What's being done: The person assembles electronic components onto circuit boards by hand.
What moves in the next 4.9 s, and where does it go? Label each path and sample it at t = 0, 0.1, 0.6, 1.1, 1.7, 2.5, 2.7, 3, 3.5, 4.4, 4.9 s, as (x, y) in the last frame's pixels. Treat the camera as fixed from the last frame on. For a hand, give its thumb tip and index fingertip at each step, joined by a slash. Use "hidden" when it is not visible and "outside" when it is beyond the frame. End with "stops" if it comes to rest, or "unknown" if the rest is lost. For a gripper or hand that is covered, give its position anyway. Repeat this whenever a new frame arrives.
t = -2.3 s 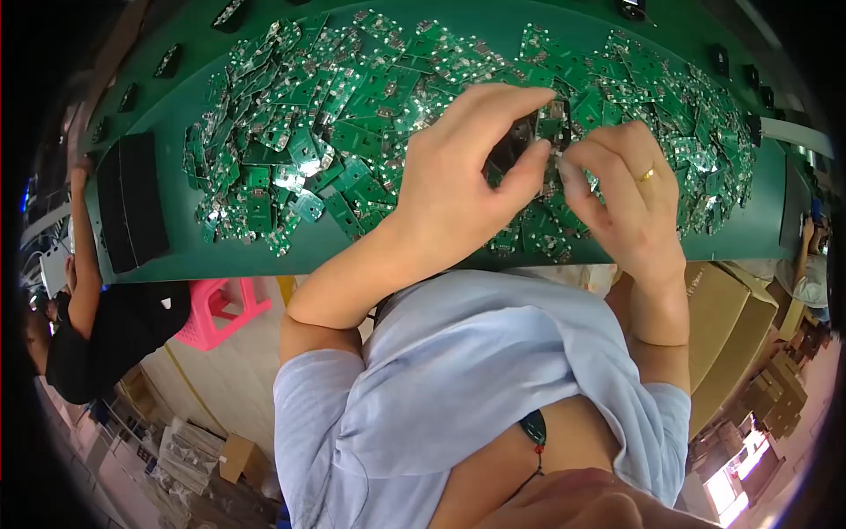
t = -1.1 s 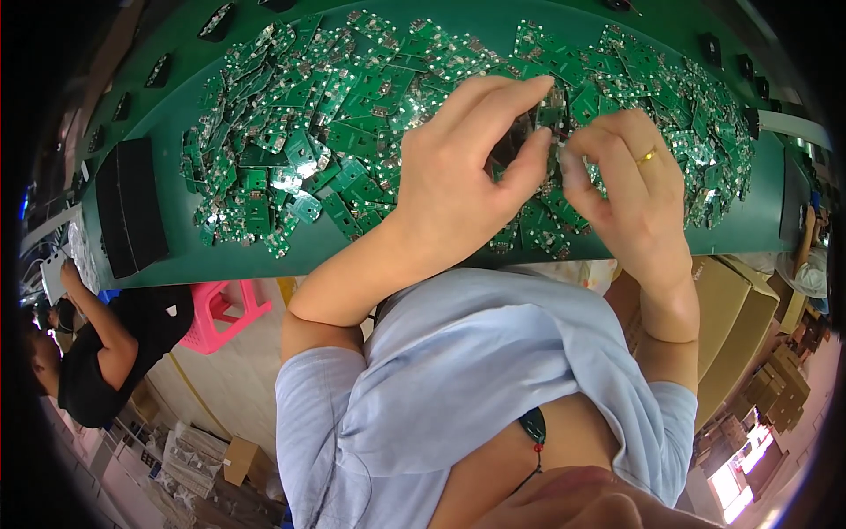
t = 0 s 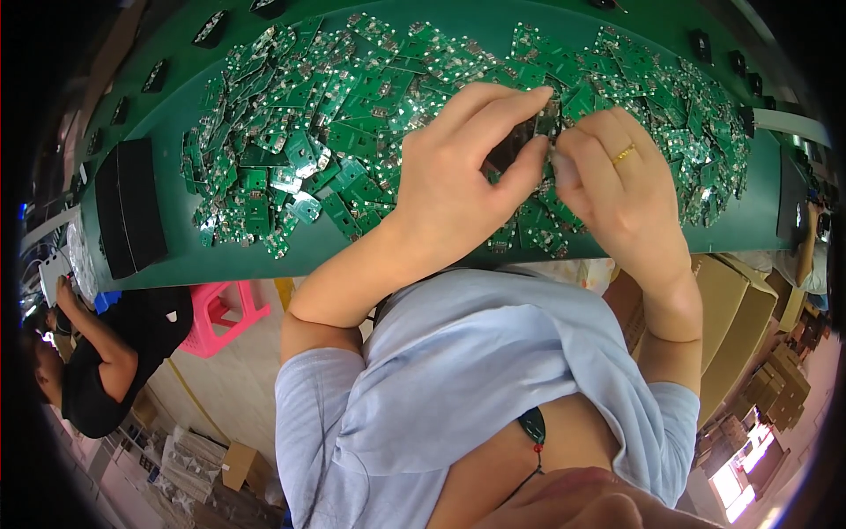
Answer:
black plastic housing: (521, 138) (522, 141) (521, 95) (531, 129) (555, 154) (553, 121) (562, 115) (563, 118) (570, 119) (553, 100) (608, 0)
green circuit board: (547, 119) (550, 122) (531, 92) (513, 161) (553, 136) (546, 113) (562, 113) (552, 108) (555, 105) (533, 90) (564, 40)
left hand: (529, 141)/(552, 94) (531, 141)/(556, 93) (523, 117)/(515, 58) (533, 148)/(544, 117) (547, 161)/(539, 123) (545, 128)/(533, 93) (551, 126)/(539, 87) (550, 129)/(541, 89) (555, 132)/(544, 90) (558, 86)/(552, 59) outside
right hand: (576, 170)/(571, 140) (576, 171)/(571, 141) (552, 138)/(577, 103) (540, 193)/(559, 142) (568, 161)/(582, 155) (570, 130)/(577, 121) (583, 130)/(596, 120) (577, 129)/(586, 118) (584, 127)/(596, 118) (567, 113)/(581, 71) outside

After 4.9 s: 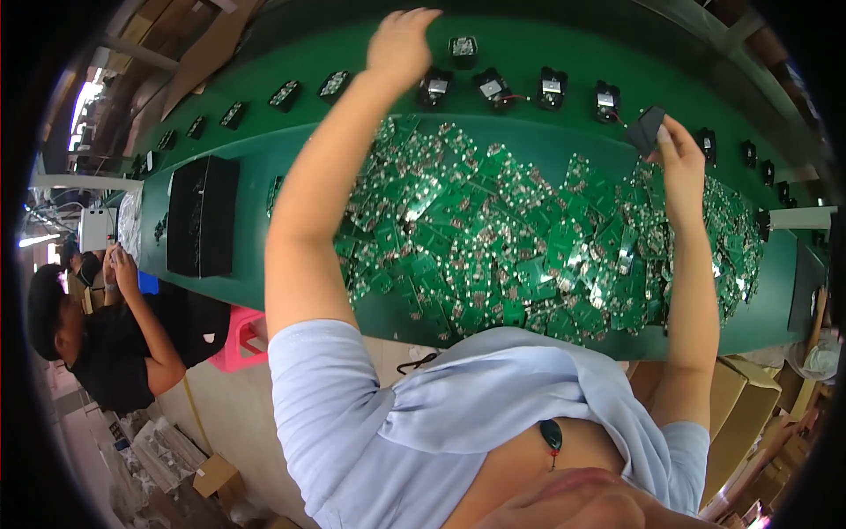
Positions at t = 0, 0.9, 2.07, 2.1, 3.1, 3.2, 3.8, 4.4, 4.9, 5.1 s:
black plastic housing: (646, 131) (625, 99) stops
green circuit board: (597, 164) (625, 97) stops
black plastic housing: (445, 107) (455, 142) (539, 303) (543, 310) (647, 294) (665, 293) (731, 327) hidden outside hidden
green circuit board: hidden hidden hidden hidden (635, 285) (641, 261) (666, 292) (725, 394) (609, 384) (503, 363)
left hand: (421, 34)/(438, 9) (461, 124)/(456, 114) (533, 265)/(540, 234) (537, 272)/(542, 241) (610, 252)/(608, 232) (623, 256)/(621, 231) (661, 295)/(656, 267) (693, 414)/(728, 417) (640, 420)/(638, 392) (466, 360)/(478, 257)
right hand: (660, 124)/(657, 114) (503, 141)/(505, 129) (564, 250)/(559, 237) (562, 257)/(557, 244) (658, 286)/(647, 286) (653, 282)/(648, 283) (678, 316)/(696, 297) (712, 415)/(733, 413) (662, 414)/(683, 415) (551, 380)/(573, 387)

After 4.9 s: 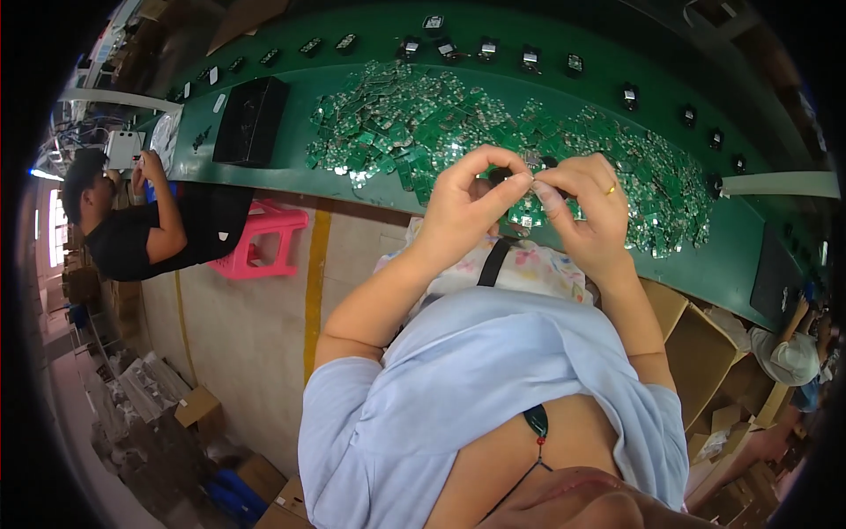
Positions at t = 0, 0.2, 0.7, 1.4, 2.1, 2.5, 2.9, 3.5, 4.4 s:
black plastic housing: (502, 176) (365, 96) (199, 62) (279, 32) (272, 81) (267, 79) (266, 72) (286, 61) hidden
green circuit board: (442, 114) (359, 92) (199, 55) (286, 16) (265, 62) (239, 87) (252, 63) (284, 56) hidden
left hand: (524, 180)/(523, 170) (432, 118)/(439, 93) (310, 74)/(306, 51) (374, 74)/(371, 46) (342, 104)/(354, 83) (351, 112)/(362, 99) (344, 105)/(357, 93) (349, 106)/(350, 91) (392, 28)/(380, 20)
right hand: (541, 185)/(549, 177) (465, 135)/(468, 126) (330, 86)/(318, 71) (404, 87)/(392, 71) (363, 95)/(377, 64) (349, 127)/(333, 117) (359, 102)/(356, 92) (363, 110)/(356, 92) (430, 140)/(429, 143)

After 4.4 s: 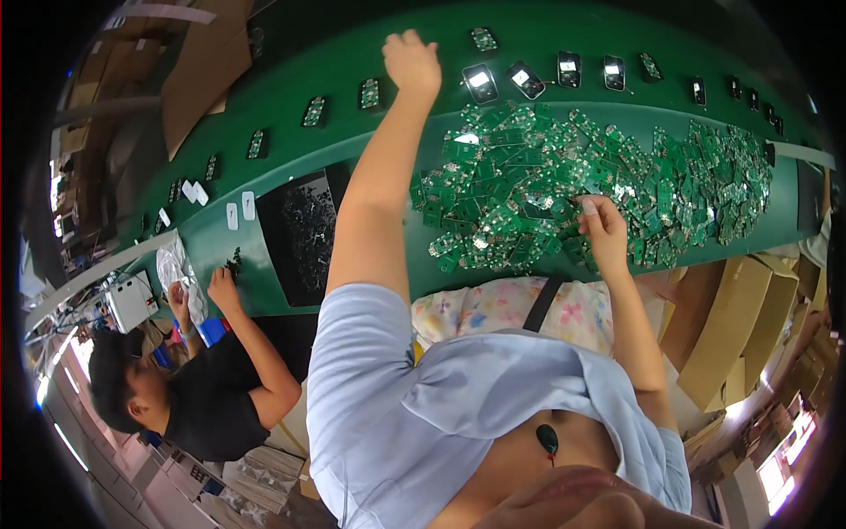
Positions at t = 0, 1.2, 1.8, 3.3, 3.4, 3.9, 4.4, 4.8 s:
black plastic housing: (480, 83) (470, 224) (540, 249) (591, 279) (593, 277) (580, 287) (592, 319) (587, 312)
green circuit board: hidden hidden hidden (587, 247) (589, 246) (583, 256) (595, 260) (605, 258)
left hand: (435, 41)/(412, 34) (472, 225)/(470, 216) (529, 242)/(532, 220) (568, 256)/(561, 233) (569, 256)/(564, 235) (582, 259)/(564, 227) (594, 279)/(595, 272) (596, 276)/(596, 263)
right hand: (585, 200)/(578, 199) (510, 114)/(498, 101) (562, 203)/(531, 194) (607, 243)/(616, 221) (608, 240)/(617, 217) (605, 264)/(610, 256) (621, 275)/(623, 266) (616, 280)/(619, 270)

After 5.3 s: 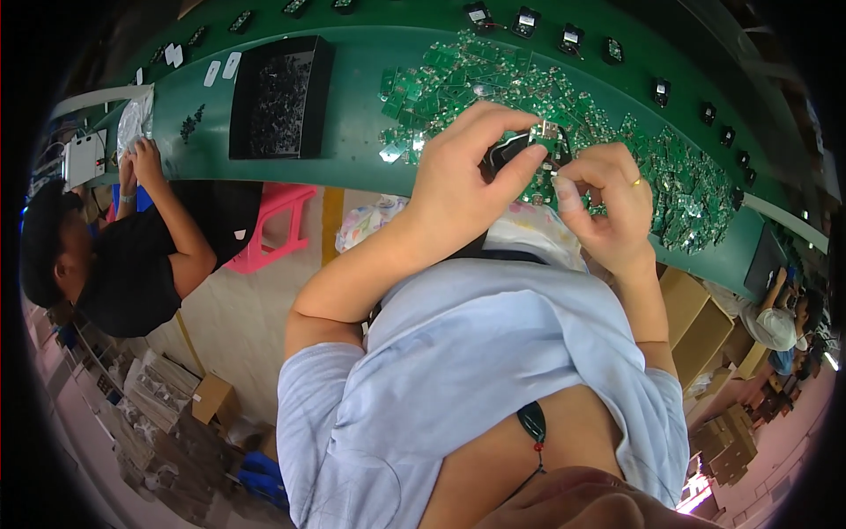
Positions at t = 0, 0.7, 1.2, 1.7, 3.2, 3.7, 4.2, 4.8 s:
black plastic housing: (518, 152) (521, 152) (515, 129) (529, 135) (574, 21) (574, 19) (557, 3) (557, 3)
green circuit board: (546, 148) (538, 138) (531, 126) (522, 163) (573, 20) (574, 17) (558, 2) (558, 2)
black plastic housing: (477, 16) (477, 16) (477, 16) (477, 16) (451, 14) (463, 26) (462, 67) (436, 107)
left hand: (539, 152)/(534, 123) (533, 150)/(538, 120) (527, 133)/(517, 104) (526, 146)/(532, 123) (444, 15)/(432, 5) (457, 14)/(448, 7) (455, 65)/(446, 56) (427, 116)/(431, 98)
right hand: (560, 177)/(572, 170) (553, 177)/(554, 160) (544, 150)/(560, 119) (536, 181)/(533, 165) (579, 27)/(583, 28) (586, 13)/(594, 8) (490, 74)/(486, 59) (503, 63)/(499, 52)

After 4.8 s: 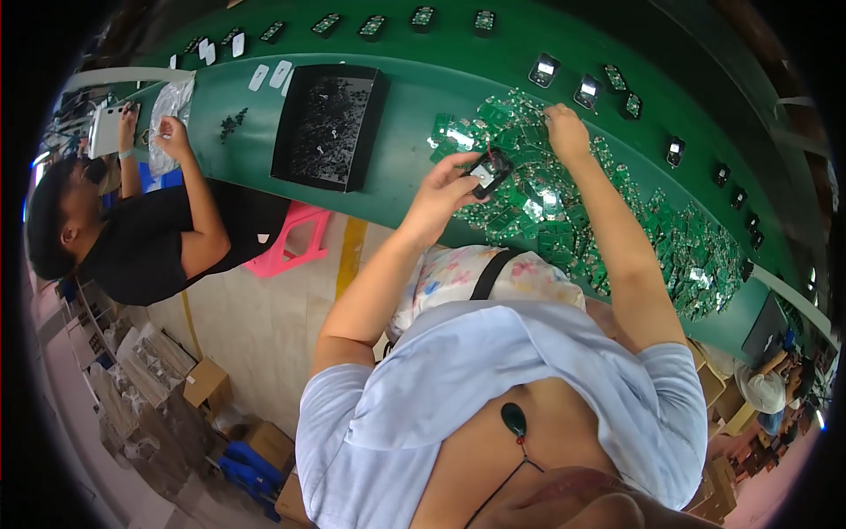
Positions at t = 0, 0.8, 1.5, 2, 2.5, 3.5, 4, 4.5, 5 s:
black plastic housing: (486, 173) (537, 198) (544, 206) (550, 234) (557, 245) stops
green circuit board: hidden (572, 183) (565, 196) (569, 217) (571, 224) (577, 231) (581, 233) (577, 232) (580, 226)
left hand: (475, 175)/(480, 156) (530, 194)/(538, 169) (544, 201)/(548, 171) (567, 235)/(562, 208) (573, 244)/(566, 216) (571, 219)/(581, 212) (574, 228)/(577, 223) (568, 233)/(576, 212) (569, 228)/(580, 207)
right hand: (547, 120)/(545, 109) (589, 191)/(591, 180) (584, 211)/(589, 201) (576, 225)/(586, 207) (583, 229)/(586, 216) (590, 228)/(595, 223) (587, 241)/(595, 234) (596, 252)/(603, 249) (588, 251)/(593, 251)

